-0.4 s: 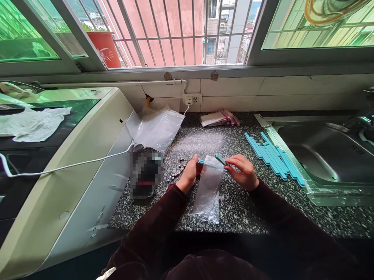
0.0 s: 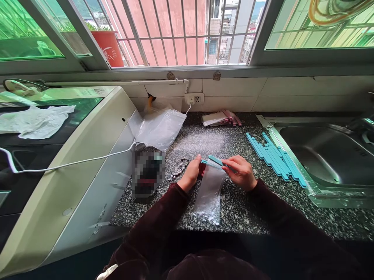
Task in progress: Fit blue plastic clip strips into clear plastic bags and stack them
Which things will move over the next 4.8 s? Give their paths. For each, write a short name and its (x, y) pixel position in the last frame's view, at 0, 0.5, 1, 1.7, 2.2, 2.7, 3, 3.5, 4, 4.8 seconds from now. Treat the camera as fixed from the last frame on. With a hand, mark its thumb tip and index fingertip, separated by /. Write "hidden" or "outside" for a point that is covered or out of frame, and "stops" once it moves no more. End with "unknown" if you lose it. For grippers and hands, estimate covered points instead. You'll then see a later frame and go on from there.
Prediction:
blue plastic clip strip: (216, 163) (215, 164) (213, 164) (214, 164) (215, 165) (215, 165) (216, 164) (222, 158) (223, 156) (219, 156)
small clear plastic bag: (210, 191) (211, 192) (211, 193) (214, 191) (219, 193) (219, 193) (220, 192) (214, 179) (214, 173) (214, 173)
left hand: (202, 152)/(205, 165) (202, 152)/(205, 164) (210, 159)/(206, 167) (209, 165)/(206, 164) (208, 168)/(205, 167) (209, 169)/(204, 170) (209, 168)/(204, 169) (214, 172)/(210, 174) (209, 168)/(206, 169) (209, 160)/(207, 163)
right hand: (223, 166)/(220, 162) (220, 167)/(217, 164) (219, 168)/(217, 165) (223, 166)/(227, 169) (223, 166)/(224, 169) (224, 166)/(224, 169) (224, 165)/(225, 168) (231, 161)/(229, 161) (233, 159)/(231, 159) (230, 159)/(230, 150)

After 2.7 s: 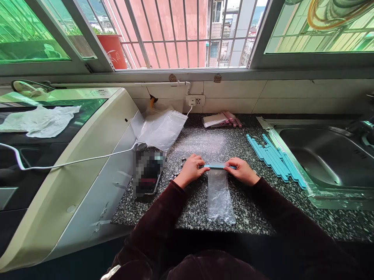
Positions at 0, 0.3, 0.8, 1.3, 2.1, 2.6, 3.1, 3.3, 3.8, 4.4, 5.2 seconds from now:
blue plastic clip strip: (216, 166) (216, 165) (222, 158) (223, 156) (219, 156) (217, 156) (215, 155) (217, 159) (218, 143) (224, 119) (224, 118)
small clear plastic bag: (219, 193) (220, 192) (214, 179) (214, 173) (214, 174) (216, 176) (214, 173) (215, 178) (214, 163) (213, 126) (212, 121)
left hand: (209, 169)/(204, 170) (209, 168)/(204, 169) (214, 172)/(210, 175) (209, 169)/(206, 169) (210, 161)/(207, 163) (208, 159)/(206, 161) (207, 159)/(205, 161) (209, 161)/(207, 163) (215, 151)/(212, 152) (203, 129)/(204, 127) (204, 122)/(201, 119)
right hand: (224, 167)/(225, 170) (224, 166)/(225, 169) (231, 161)/(229, 161) (233, 159)/(231, 160) (230, 159)/(230, 151) (220, 169)/(223, 173) (231, 157)/(235, 148) (230, 158)/(229, 152) (232, 147)/(231, 143) (230, 125)/(232, 126) (225, 120)/(229, 121)

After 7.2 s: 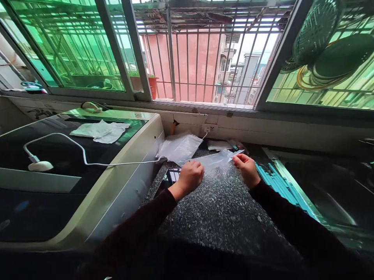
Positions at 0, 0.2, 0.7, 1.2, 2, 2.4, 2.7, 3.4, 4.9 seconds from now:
clear plastic zip bag: (213, 162) (230, 180) (236, 205) (232, 211) (226, 199) (229, 194) (229, 194) (222, 193) (235, 207)
left hand: (202, 170)/(201, 172) (215, 190)/(213, 192) (217, 225)/(220, 228) (215, 234)/(218, 234) (208, 205)/(207, 201) (206, 202)/(204, 207) (205, 201)/(201, 207) (248, 212)/(247, 206) (223, 182)/(219, 189)
right hand: (232, 156)/(233, 160) (251, 181)/(252, 185) (279, 214)/(278, 221) (250, 201)/(249, 203) (254, 210)/(254, 214) (258, 207)/(259, 213) (258, 208)/(259, 214) (249, 204)/(252, 212) (254, 188)/(255, 191)

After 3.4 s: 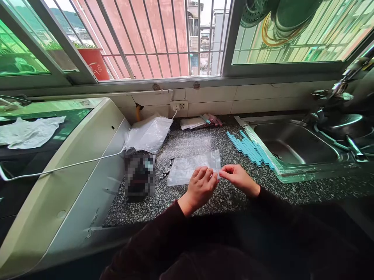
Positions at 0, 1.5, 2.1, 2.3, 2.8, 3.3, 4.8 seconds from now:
clear plastic zip bag: (194, 169) (200, 179) (204, 179) (205, 187) (212, 156) (208, 167) (208, 184)
left hand: (218, 179)/(217, 174) (184, 159)/(183, 166) (184, 159)/(182, 169) (184, 158)/(182, 168) (198, 158)/(196, 170) (193, 168)/(189, 176) (200, 160)/(196, 165)
right hand: (217, 172)/(222, 178) (216, 157)/(218, 160) (218, 153)/(219, 148) (216, 154)/(215, 152) (206, 170)/(204, 173) (209, 155)/(208, 150) (208, 154)/(211, 160)

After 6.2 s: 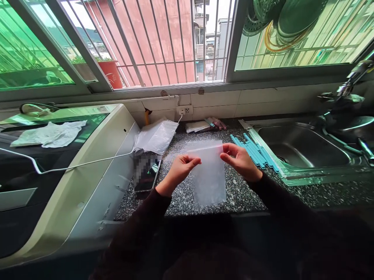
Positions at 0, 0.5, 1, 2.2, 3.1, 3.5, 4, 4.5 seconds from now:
clear plastic zip bag: (207, 173) (211, 170) (206, 178) (202, 174) (200, 174) (199, 179) (198, 183) (197, 181)
blue plastic clip strip: hidden hidden hidden (250, 138) (213, 144) (202, 158) (203, 160) (204, 160)
left hand: (203, 159)/(200, 163) (206, 183)/(202, 187) (207, 160)/(206, 164) (200, 159)/(200, 161) (196, 157)/(198, 159) (197, 160)/(194, 161) (197, 156)/(194, 164) (190, 153)/(189, 161)
right hand: (218, 156)/(217, 155) (220, 142)/(221, 146) (211, 148)/(212, 153) (247, 138)/(251, 137) (209, 145)/(212, 146) (201, 159)/(205, 159) (201, 161)/(205, 162) (206, 164)/(210, 155)

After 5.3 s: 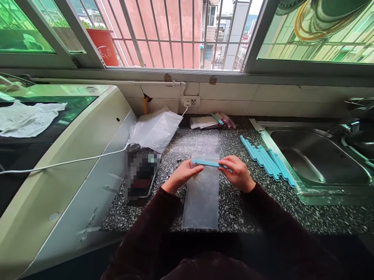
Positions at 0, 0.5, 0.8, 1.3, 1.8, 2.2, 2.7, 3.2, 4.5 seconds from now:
blue plastic clip strip: (209, 163) (209, 165) (209, 165) (209, 165) (209, 165) (209, 165) (209, 165) (210, 164) (218, 162)
left hand: (205, 167)/(203, 167) (196, 156)/(201, 170) stops
right hand: (219, 166)/(217, 164) (218, 167)/(216, 165) (217, 167)/(216, 166) (218, 167)/(216, 165) (218, 167)/(216, 165) (218, 167)/(216, 165) (218, 167)/(216, 165) (218, 166)/(217, 164) (228, 162)/(227, 159)

